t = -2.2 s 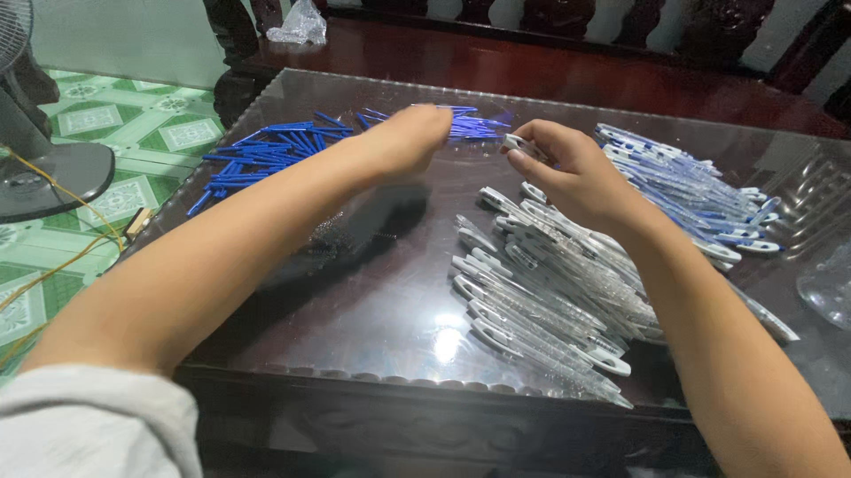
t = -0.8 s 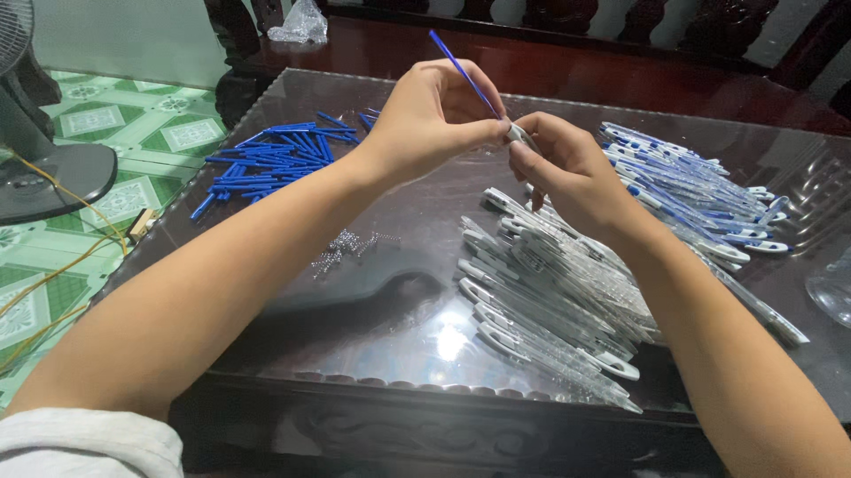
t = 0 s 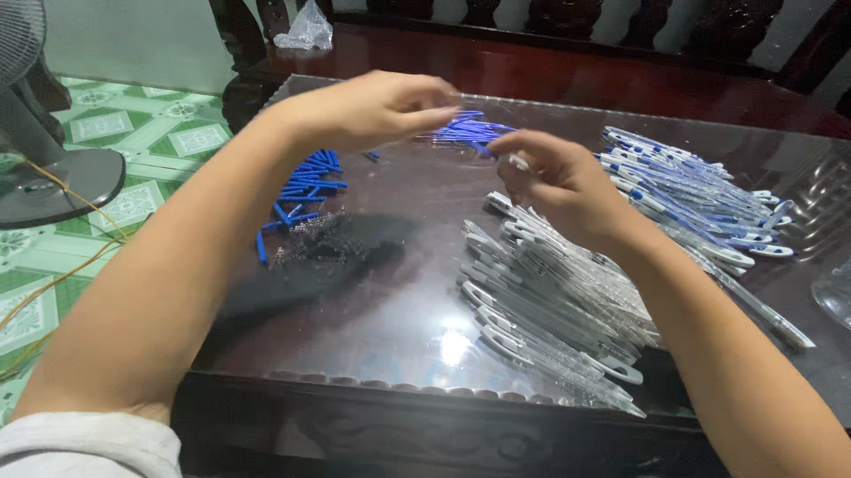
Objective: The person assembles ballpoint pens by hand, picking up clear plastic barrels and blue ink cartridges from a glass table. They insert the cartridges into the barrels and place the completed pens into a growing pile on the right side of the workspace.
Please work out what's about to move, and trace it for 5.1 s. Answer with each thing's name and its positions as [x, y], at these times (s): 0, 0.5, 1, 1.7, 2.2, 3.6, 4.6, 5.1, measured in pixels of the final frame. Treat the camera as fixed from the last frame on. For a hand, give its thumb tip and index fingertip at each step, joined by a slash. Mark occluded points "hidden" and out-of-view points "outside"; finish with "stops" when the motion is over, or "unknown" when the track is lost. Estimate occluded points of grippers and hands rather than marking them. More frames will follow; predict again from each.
clear pen barrel with white clip: [521, 165] [509, 185] [537, 170] [538, 165] [522, 161] [519, 151] [634, 160] hidden
thin blue ink cartridge: [489, 154] [460, 174] [486, 161] [493, 157] hidden hidden hidden hidden
short blue plastic tube: hidden hidden [450, 153] [468, 153] [467, 145] hidden hidden hidden
left hand: [457, 115]/[461, 110] [352, 152]/[374, 146] [433, 155]/[442, 145] [463, 152]/[469, 152] [502, 165]/[500, 146] [493, 135]/[477, 174] [457, 178]/[443, 184] [421, 150]/[431, 139]
right hand: [499, 170]/[482, 164] [487, 192]/[469, 182] [520, 176]/[500, 164] [532, 170]/[513, 159] [521, 175]/[519, 157] [526, 157]/[518, 137] [618, 173]/[622, 157] [540, 190]/[540, 176]

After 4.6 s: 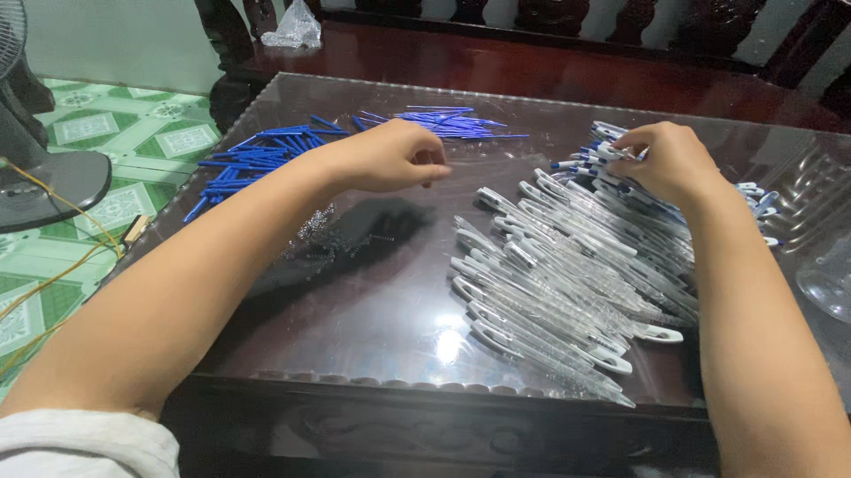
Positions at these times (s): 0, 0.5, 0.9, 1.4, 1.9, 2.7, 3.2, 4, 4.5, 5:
clear pen barrel with white clip: hidden [558, 175] [539, 176] [529, 147] [487, 194] [497, 175] [492, 162] [498, 170] [505, 170] [506, 169]
small metal spring: hidden hidden hidden [382, 235] [401, 221] [475, 164] hidden hidden hidden hidden
left hand: [449, 175]/[435, 181] [413, 147]/[423, 136] [421, 143]/[427, 142] [420, 142]/[413, 128] [393, 225]/[401, 217] [473, 173]/[459, 149] [331, 187]/[332, 179] [442, 139]/[467, 139] [418, 146]/[428, 131] [410, 146]/[415, 142]
right hand: [609, 167]/[613, 151] [531, 185]/[532, 171] [526, 184]/[528, 164] [531, 163]/[526, 148] [479, 209]/[466, 201] [471, 192]/[459, 177] [486, 179]/[481, 175] [484, 184]/[477, 171] [496, 177]/[486, 165] [497, 177]/[488, 167]

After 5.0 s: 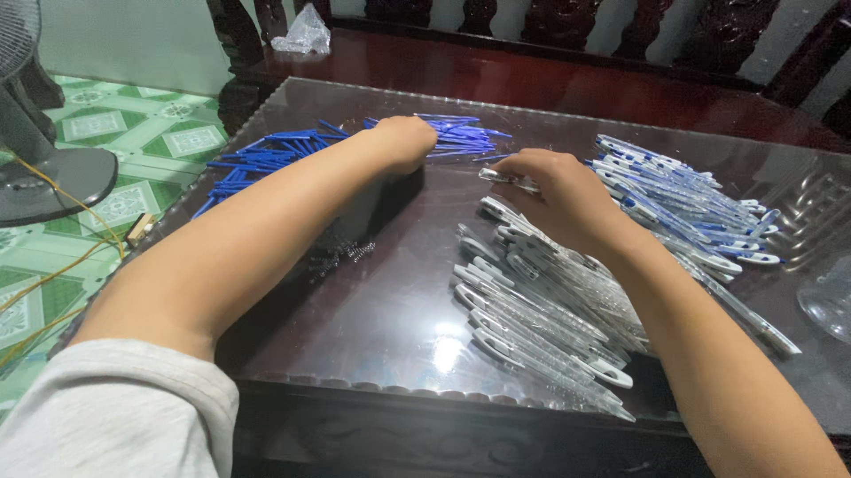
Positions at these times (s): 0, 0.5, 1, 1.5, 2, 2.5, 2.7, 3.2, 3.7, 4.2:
clear pen barrel with white clip: [511, 179] [544, 139] [544, 149] [541, 163] [546, 163] [548, 160] [546, 161] [545, 161] [543, 164] [532, 176]
thin blue ink cartridge: hidden [500, 101] [508, 156] [491, 155] [497, 152] [498, 148] [496, 148] [498, 147] [497, 151] [507, 159]
short blue plastic tube: hidden hidden hidden hidden hidden [470, 133] [465, 132] [467, 133] [468, 138] [466, 159]
left hand: [415, 153]/[420, 150] [439, 144]/[450, 137] [464, 147]/[464, 151] [460, 146]/[459, 140] [457, 144]/[458, 140] [460, 139]/[466, 131] [457, 134]/[464, 130] [460, 140]/[468, 130] [458, 141]/[468, 133] [483, 169]/[498, 163]
right hand: [502, 187]/[493, 177] [509, 161]/[520, 144] [511, 167]/[511, 161] [514, 172]/[508, 170] [519, 175]/[512, 174] [518, 171]/[513, 171] [518, 166]/[510, 165] [517, 169]/[512, 170] [519, 173]/[512, 170] [515, 186]/[505, 175]

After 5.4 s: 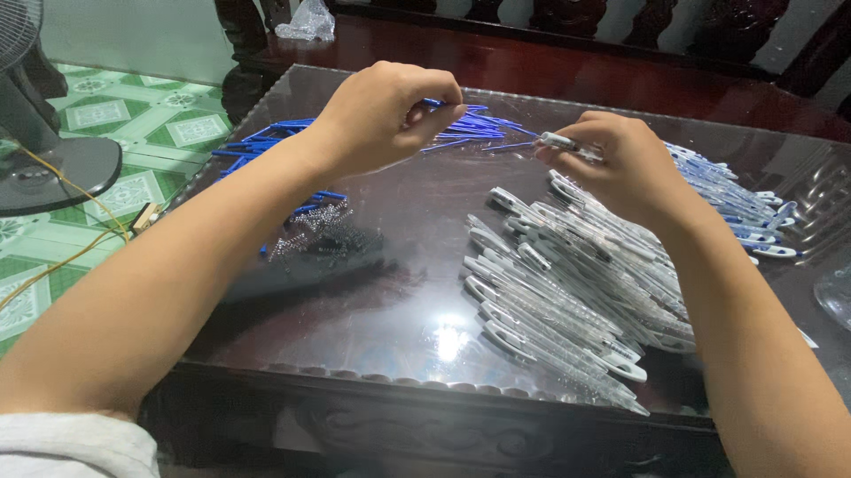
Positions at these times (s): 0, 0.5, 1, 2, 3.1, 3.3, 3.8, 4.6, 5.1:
clear pen barrel with white clip: [569, 146] [529, 153] [522, 153] [506, 146] [627, 160] hidden hidden hidden hidden
thin blue ink cartridge: [505, 123] [499, 144] hidden hidden hidden hidden hidden hidden hidden
short blue plastic tube: [436, 104] [471, 137] hidden hidden hidden hidden hidden hidden hidden
clear pen barrel with white clip: hidden hidden hidden hidden [578, 191] [578, 191] [567, 185] [520, 175] [511, 184]
left hand: [459, 111]/[453, 119] [486, 147]/[477, 150] [496, 146]/[517, 91] [491, 118]/[463, 172] [421, 144]/[396, 152] [416, 159]/[431, 139] [397, 159]/[410, 157] [388, 230]/[388, 220] [383, 228]/[389, 207]
right hand: [539, 155]/[543, 154] [511, 173]/[504, 139] [505, 164]/[500, 133] [520, 152]/[517, 138] [613, 176]/[618, 162] [599, 176]/[602, 170] [573, 200]/[576, 186] [530, 189]/[517, 175] [520, 192]/[512, 189]

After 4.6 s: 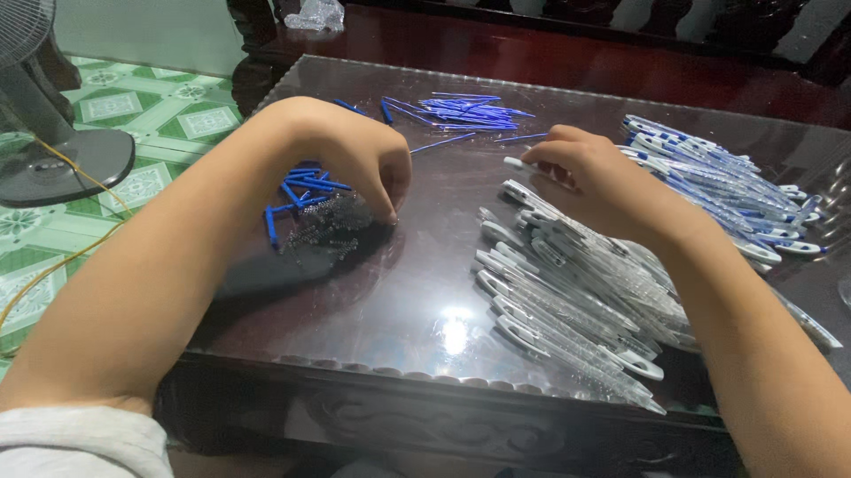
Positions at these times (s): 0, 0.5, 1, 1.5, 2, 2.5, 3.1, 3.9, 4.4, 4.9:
clear pen barrel with white clip: [529, 169] [519, 178] [513, 185] [511, 185] [510, 186] [517, 152] [536, 151] [495, 200] [513, 171] [520, 147]
small metal spring: hidden hidden hidden hidden [379, 229] [488, 139] [475, 164] [461, 192] [482, 163] hidden
left hand: [393, 224]/[394, 215] [388, 222]/[394, 201] [374, 221]/[385, 195] [397, 205]/[392, 191] [379, 220]/[395, 197] [501, 152]/[501, 146] [454, 186]/[476, 152] [450, 201]/[462, 195] [482, 167]/[478, 180] [483, 94]/[480, 137]
right hand: [539, 183]/[526, 169] [528, 186]/[520, 183] [519, 194]/[515, 192] [520, 193]/[512, 192] [520, 194]/[515, 192] [486, 175]/[489, 168] [497, 168]/[517, 182] [482, 208]/[484, 208] [492, 184]/[497, 186] [500, 161]/[488, 169]

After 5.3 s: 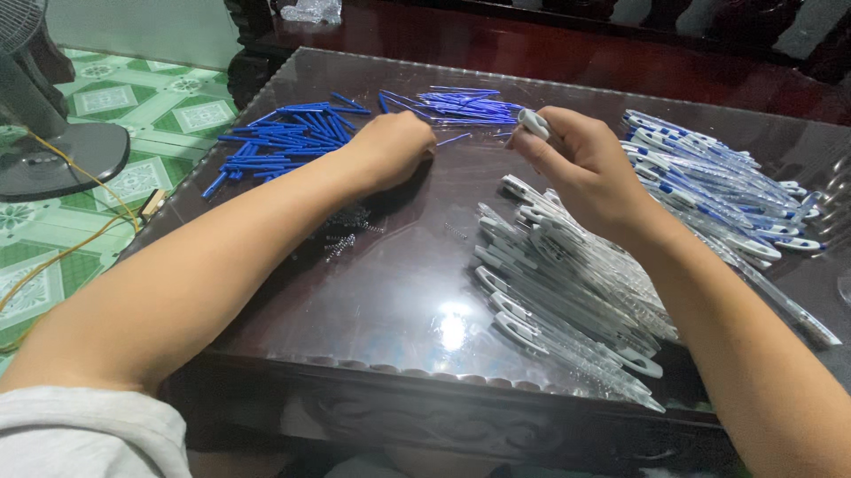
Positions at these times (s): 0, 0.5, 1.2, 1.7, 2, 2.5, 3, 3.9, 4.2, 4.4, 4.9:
clear pen barrel with white clip: [537, 126] [549, 126] [560, 124] [549, 133] [538, 154] [544, 146] [538, 157] [577, 127] [576, 128] [580, 125] [545, 139]
thin blue ink cartridge: [449, 141] [484, 130] [534, 127] [526, 134] [498, 147] [501, 139] [499, 149] [512, 98] [510, 99] [510, 97] [512, 111]
short blue plastic tube: [329, 180] [329, 180] [329, 180] [321, 180] [392, 139] [460, 128] [472, 139] [425, 75] [421, 73] [419, 70] [472, 106]
left hand: [422, 150]/[423, 151] [443, 144]/[447, 136] [308, 187]/[325, 173] [325, 189]/[320, 181] [406, 140]/[406, 140] [454, 130]/[479, 131] [462, 141]/[486, 142] [465, 83]/[459, 91] [464, 84]/[458, 89] [462, 82]/[459, 85] [497, 123]/[493, 123]
right hand: [515, 132]/[519, 158] [510, 138]/[511, 132] [523, 133]/[516, 136] [515, 141]/[505, 140] [498, 170]/[503, 174] [510, 148]/[502, 163] [511, 168]/[508, 160] [534, 141]/[578, 157] [536, 134]/[574, 155] [538, 128]/[576, 159] [542, 162]/[536, 133]

